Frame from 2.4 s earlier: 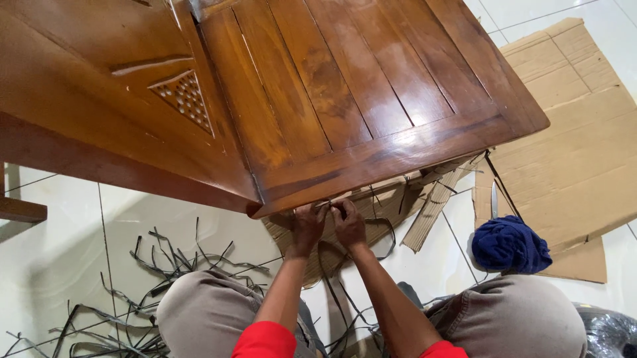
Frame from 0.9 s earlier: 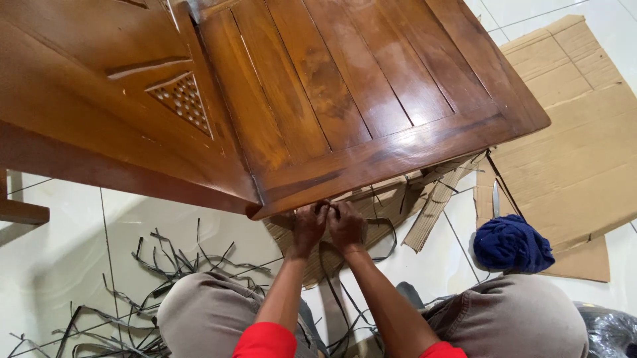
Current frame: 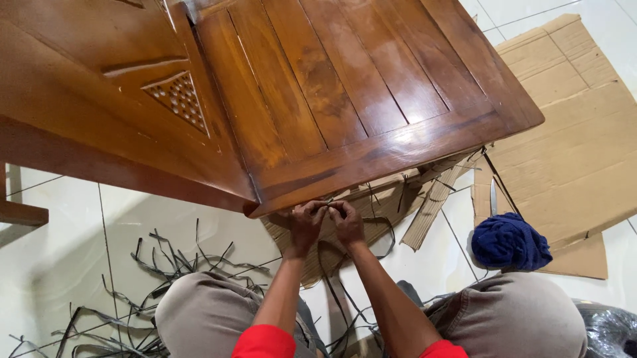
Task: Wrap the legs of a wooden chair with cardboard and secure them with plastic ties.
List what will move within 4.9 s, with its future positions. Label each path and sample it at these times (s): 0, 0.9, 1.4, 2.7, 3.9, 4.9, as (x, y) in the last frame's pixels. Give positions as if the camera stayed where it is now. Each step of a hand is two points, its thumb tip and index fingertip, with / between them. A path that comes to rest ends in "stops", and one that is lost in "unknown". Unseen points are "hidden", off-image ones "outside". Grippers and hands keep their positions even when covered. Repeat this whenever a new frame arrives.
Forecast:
short black plastic tie: (327, 204) (328, 209) (329, 211) (391, 262) (358, 263) (254, 292)
left hand: (327, 208)/(328, 206) (324, 205)/(324, 205) (325, 203)/(325, 203) (394, 256)/(394, 255) (351, 257)/(344, 262) (245, 291)/(242, 281)
right hand: (330, 210)/(328, 206) (333, 215)/(333, 214) (333, 217)/(334, 219) (390, 270)/(391, 268) (376, 255)/(366, 259) (260, 294)/(266, 289)

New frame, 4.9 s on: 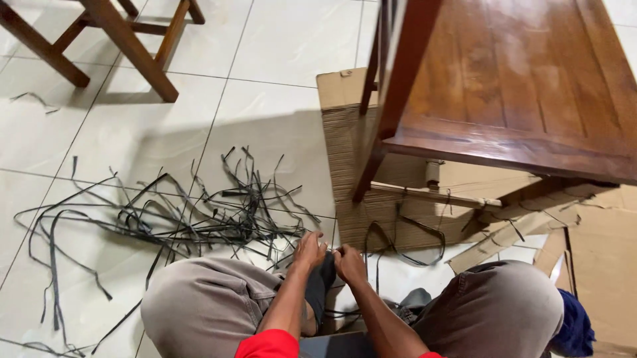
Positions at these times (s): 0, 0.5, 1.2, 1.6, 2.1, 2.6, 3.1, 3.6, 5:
rolled cardboard strip: (498, 244) (498, 244) (498, 244) (498, 244) (498, 244) (498, 244) (522, 254) (488, 253) (390, 217)
black plastic tie: hidden (311, 228) (328, 229) (374, 260) (439, 276) (458, 284) (447, 270) (477, 262) (394, 236)
left hand: (325, 244)/(322, 235) (304, 241)/(308, 237) (315, 212)/(321, 214) (374, 220)/(380, 233) (435, 280)/(433, 287) (438, 264)/(430, 263) (438, 254)/(438, 251) (467, 256)/(456, 246) (383, 218)/(384, 223)
right hand: (335, 253)/(339, 253) (314, 233)/(313, 226) (331, 235)/(332, 237) (384, 263)/(385, 269) (451, 272)/(442, 266) (511, 282)/(509, 283) (470, 281)/(475, 270) (479, 282)/(472, 275) (405, 241)/(412, 229)

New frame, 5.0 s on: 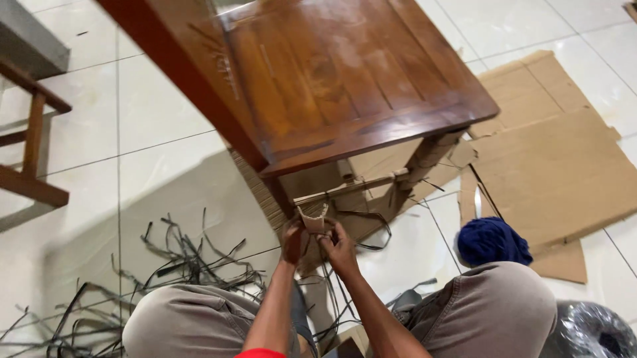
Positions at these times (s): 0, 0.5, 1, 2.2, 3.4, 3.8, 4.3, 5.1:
rolled cardboard strip: (315, 217) (327, 213) (394, 251) (415, 230) stops
wide corrugated cardboard strip: (468, 62) (468, 62) (468, 62) (468, 62) (468, 62) (468, 62) (506, 71) (509, 143)
black plastic tie: (317, 235) (317, 232) (380, 239) (461, 197) (487, 130) (484, 135) (473, 152) (488, 213)
left hand: (305, 221)/(308, 225) (311, 221)/(315, 220) (360, 231)/(366, 224) (454, 191)/(454, 190) (474, 151)/(485, 139) (444, 174)/(442, 160) (445, 147)/(443, 140) (445, 169)/(447, 160)
right hand: (321, 237)/(323, 223) (316, 236)/(326, 236) (399, 238)/(407, 244) (452, 207)/(453, 202) (475, 137)/(474, 128) (468, 138)/(473, 133) (472, 130)/(471, 126) (480, 202)/(486, 209)

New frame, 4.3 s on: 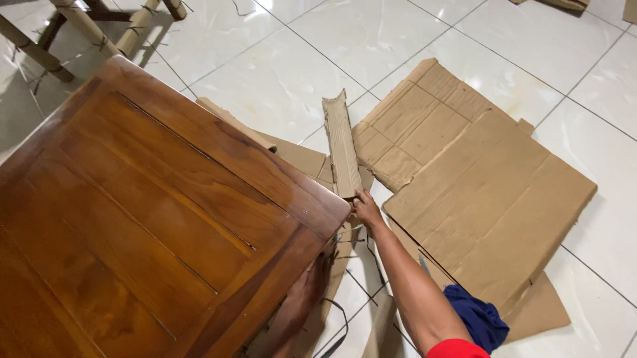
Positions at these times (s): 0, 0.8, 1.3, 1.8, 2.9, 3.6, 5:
curved cardboard strip: hidden (356, 257) outside (304, 349) outside outside outside
wide corrugated cardboard strip: (341, 146) (362, 260) outside outside outside stops
black plastic tie: (364, 224) (398, 320) outside outside outside outside outside
left hand: (318, 250)/(314, 238) (326, 281)/(326, 266) outside/(336, 357) outside/(299, 355) outside outside outside
right hand: (353, 201)/(352, 191) (383, 310)/(396, 312) outside outside outside outside outside

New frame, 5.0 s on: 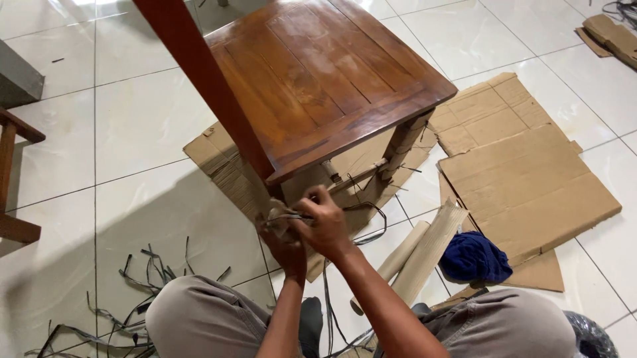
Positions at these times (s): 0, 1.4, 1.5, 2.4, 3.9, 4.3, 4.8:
wooden chair: (294, 99) (294, 99) (294, 99) (296, 88) (315, 94) (326, 97) (319, 96)
curved cardboard strip: (282, 221) (275, 197) (275, 198) (300, 196) (351, 190) (363, 201) (359, 204)
black plastic tie: (292, 216) (307, 220) (308, 223) (354, 240) (403, 235) (403, 237) (385, 210)
left hand: (291, 225)/(261, 216) (292, 187)/(272, 170) (289, 185)/(268, 171) (319, 183)/(300, 181) (377, 184)/(351, 180) (390, 191)/(366, 191) (385, 199)/(371, 200)
right hand: (292, 220)/(295, 212) (309, 224)/(313, 213) (313, 226)/(316, 216) (341, 163)/(364, 149) (393, 136)/(399, 122) (408, 152)/(399, 155) (390, 211)/(386, 198)

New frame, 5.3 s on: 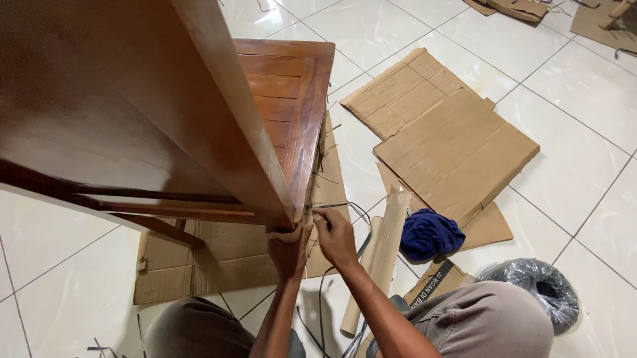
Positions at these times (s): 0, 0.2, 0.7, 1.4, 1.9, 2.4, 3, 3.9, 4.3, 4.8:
black plastic tie: (320, 224) (322, 248) (327, 247) (310, 243) (294, 246) (292, 246) (286, 246) (262, 248) (262, 250) (271, 250)
left hand: (311, 222)/(284, 220) (316, 221)/(280, 221) (315, 225)/(287, 220) (271, 235)/(275, 221) (272, 237)/(282, 234) (256, 222)/(280, 230) (250, 225)/(256, 214) (266, 248)/(272, 242) (269, 249)/(273, 241) (274, 250)/(282, 245)
right hand: (318, 221)/(312, 212) (341, 208)/(329, 207) (354, 201)/(343, 210) (303, 243)/(297, 226) (300, 245)/(288, 227) (305, 247)/(302, 212) (294, 238)/(289, 228) (280, 240)/(288, 226) (277, 243)/(289, 220) (280, 241)/(291, 213)

